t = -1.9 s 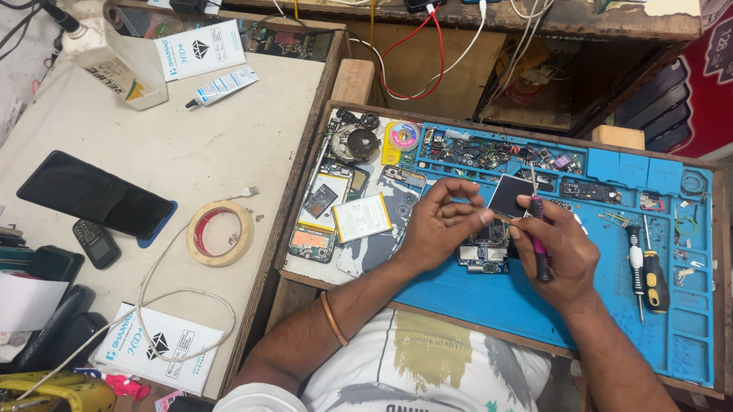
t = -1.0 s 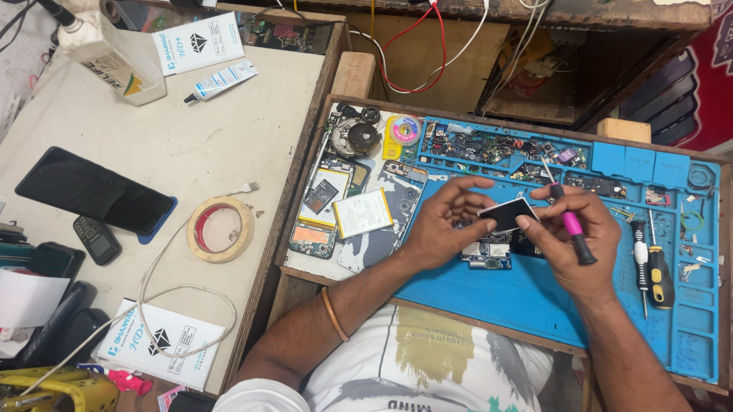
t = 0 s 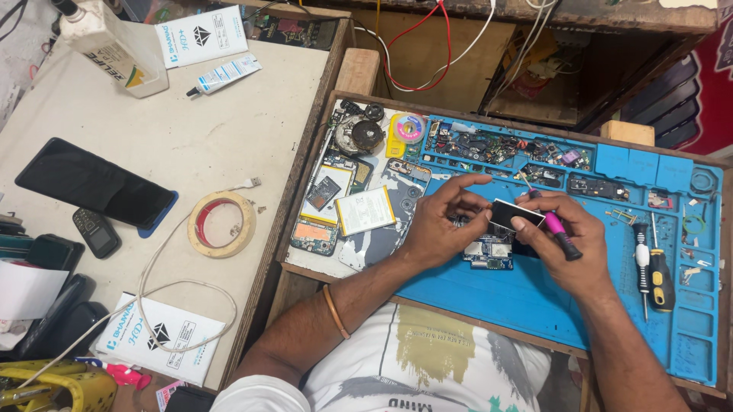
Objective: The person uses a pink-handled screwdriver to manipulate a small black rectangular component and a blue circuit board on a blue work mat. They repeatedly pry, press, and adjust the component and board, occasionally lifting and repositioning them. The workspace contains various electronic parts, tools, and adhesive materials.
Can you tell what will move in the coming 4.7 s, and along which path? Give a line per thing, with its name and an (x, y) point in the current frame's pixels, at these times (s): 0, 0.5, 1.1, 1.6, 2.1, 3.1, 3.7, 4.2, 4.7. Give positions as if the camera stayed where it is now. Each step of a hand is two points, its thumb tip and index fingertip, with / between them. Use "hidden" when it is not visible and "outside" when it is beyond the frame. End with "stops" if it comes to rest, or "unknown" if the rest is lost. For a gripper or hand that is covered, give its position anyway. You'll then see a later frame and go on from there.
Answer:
pink-handled screwdriver: (553, 223) (546, 225) (546, 227) (545, 228) (543, 229) (541, 234) (565, 228) (560, 223) (556, 226)
left hand: (487, 217)/(486, 177) (489, 222)/(490, 186) (485, 223)/(490, 194) (487, 228)/(486, 196) (485, 229)/(484, 201) (486, 225)/(488, 202) (487, 221)/(490, 198) (491, 221)/(492, 196) (486, 211)/(487, 192)
right hand: (518, 225)/(521, 209) (512, 225)/(515, 210) (513, 224)/(514, 212) (510, 226)/(513, 214) (510, 226)/(514, 216) (507, 230)/(519, 216) (526, 221)/(542, 204) (521, 223)/(536, 202) (519, 226)/(535, 206)

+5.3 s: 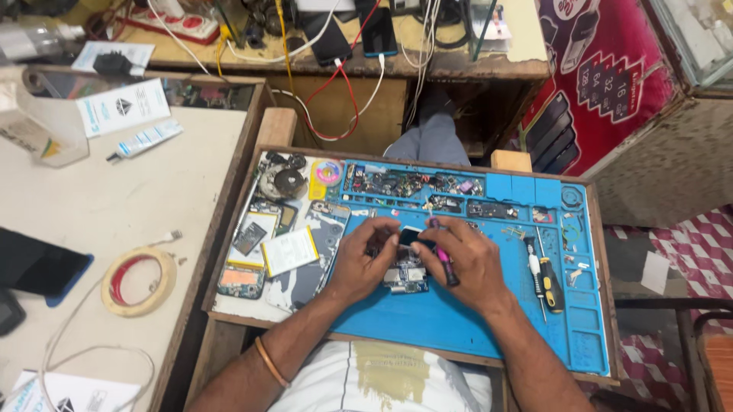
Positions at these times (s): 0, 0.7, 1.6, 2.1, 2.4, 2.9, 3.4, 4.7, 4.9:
small black LCD screen with white backing: (409, 237) (391, 244) (390, 254) (401, 241) (400, 242) (394, 253) (385, 236) (391, 228) (395, 238)
pink-handled screwdriver: (442, 253) (427, 260) (416, 250) (427, 242) (424, 245) (419, 251) (422, 247) (437, 246) (449, 239)
left hand: (394, 240)/(395, 225) (381, 227)/(378, 215) (387, 235)/(379, 207) (393, 246)/(386, 206) (393, 242)/(394, 217) (388, 232)/(391, 230) (394, 239)/(396, 235) (387, 232)/(388, 219) (394, 248)/(395, 218)
right hand: (415, 251)/(423, 236) (402, 264)/(408, 244) (395, 280)/(396, 225) (399, 270)/(409, 216) (399, 273)/(405, 219) (398, 282)/(401, 227) (395, 277)/(403, 224) (414, 243)/(418, 237) (423, 232)/(424, 230)

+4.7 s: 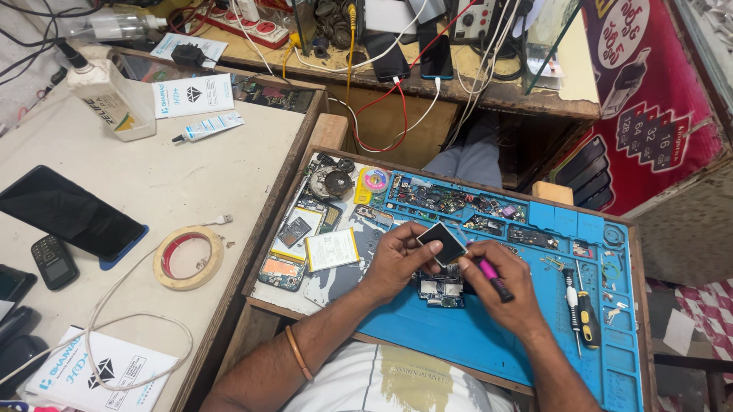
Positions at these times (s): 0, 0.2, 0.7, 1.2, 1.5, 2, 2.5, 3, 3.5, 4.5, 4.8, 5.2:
small black LCD screen with white backing: (442, 244) (445, 255) (455, 279) (444, 260) stops
pink-handled screwdriver: (487, 269) (501, 264) (487, 266) (479, 273) (477, 275) (474, 276) (474, 275) (480, 273) (480, 272) (480, 271) (483, 270) (488, 268)
left hand: (438, 247)/(439, 235) (444, 264)/(448, 235) (448, 265)/(447, 256) (434, 245)/(437, 233) (433, 245)/(434, 243) (433, 242)/(434, 242) (432, 241)/(431, 242) (436, 245)/(430, 244) (437, 243)/(426, 249) (440, 238)/(431, 245) (442, 241)/(435, 242) (444, 242)/(443, 244)
right hand: (464, 262)/(467, 258) (476, 253)/(475, 251) (462, 263)/(465, 253) (455, 268)/(462, 262) (452, 271)/(460, 265) (448, 274)/(457, 265) (450, 272)/(457, 264) (456, 270)/(462, 262) (456, 269)/(461, 261) (455, 269)/(461, 265) (458, 267)/(463, 265) (461, 263)/(466, 259)

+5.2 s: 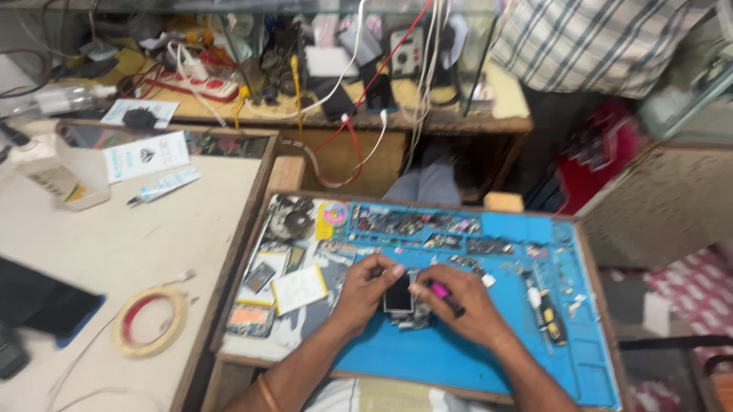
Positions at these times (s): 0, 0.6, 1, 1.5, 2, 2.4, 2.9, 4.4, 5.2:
small black LCD screen with white backing: (397, 291) (398, 305) (402, 301) (408, 306) (402, 306) (400, 289) (405, 295) (411, 291) (397, 274)
pink-handled screwdriver: (440, 291) (436, 294) (439, 289) (438, 292) (435, 292) (431, 294) (433, 294) (443, 294) (430, 303)
left hand: (398, 271)/(398, 273) (401, 295)/(401, 275) (406, 300)/(398, 258) (407, 297)/(405, 263) (401, 285)/(404, 280) (393, 275)/(393, 270) (396, 278)/(398, 276) (389, 275)/(398, 271) (389, 280)/(397, 250)

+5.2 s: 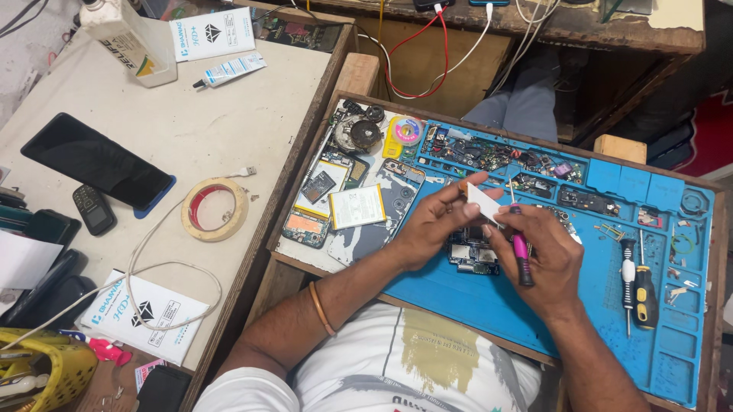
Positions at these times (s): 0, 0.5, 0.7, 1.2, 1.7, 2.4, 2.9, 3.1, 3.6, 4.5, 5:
small black LCD screen with white backing: (484, 205) (482, 207) (482, 206) (488, 200) (489, 206) (495, 216) (503, 212) (498, 213) (492, 216) (485, 234) (478, 237)
pink-handled screwdriver: (519, 244) (517, 251) (517, 250) (531, 240) (532, 232) (540, 224) (548, 225) (544, 227) (538, 235) (527, 233) (520, 235)
left hand: (474, 210)/(488, 177) (463, 195)/(492, 183) (462, 194)/(492, 183) (472, 203)/(484, 188) (474, 203)/(484, 200) (478, 213)/(489, 205) (477, 212)/(486, 204) (475, 209)/(485, 201) (472, 204)/(481, 200) (481, 219)/(485, 210) (482, 217)/(482, 213)
right hand: (489, 232)/(502, 215) (487, 237)/(496, 222) (487, 236)/(496, 222) (501, 222)/(510, 216) (502, 221)/(497, 226) (509, 218)/(508, 212) (518, 211)/(513, 210) (514, 213)/(508, 217) (507, 221)/(502, 230) (497, 228)/(493, 222) (489, 231)/(489, 223)

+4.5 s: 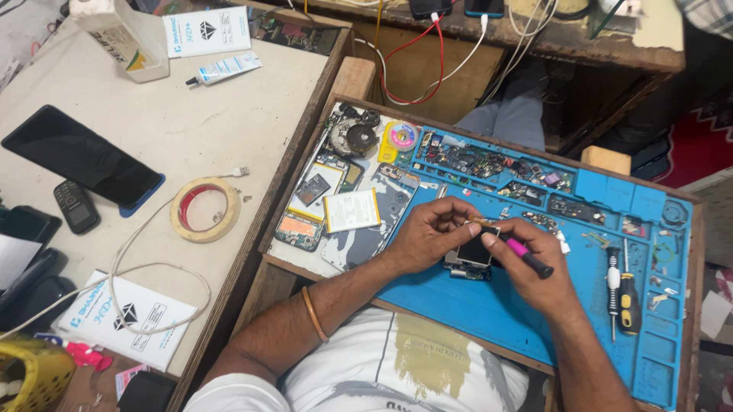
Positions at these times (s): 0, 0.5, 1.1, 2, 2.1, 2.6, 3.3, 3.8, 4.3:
small black LCD screen with white backing: (475, 246) (469, 248) (481, 239) (492, 229) (489, 224) (484, 219) (481, 214) (479, 212) (492, 218)
pink-handled screwdriver: (517, 246) (509, 248) (520, 240) (532, 235) (528, 236) (520, 241) (526, 241) (531, 242) (519, 249)
left hand: (472, 231)/(476, 222) (473, 229)/(473, 225) (477, 228)/(481, 225) (480, 231)/(480, 228) (477, 227)/(478, 224) (475, 222)/(472, 221) (468, 216)/(471, 214) (464, 213)/(470, 209) (476, 229)/(489, 210)
right hand: (487, 240)/(483, 234) (480, 243)/(479, 235) (493, 230)/(486, 228) (502, 223)/(500, 219) (501, 225)/(497, 221) (490, 230)/(497, 229) (499, 230)/(493, 232) (504, 232)/(494, 231) (484, 239)/(494, 223)

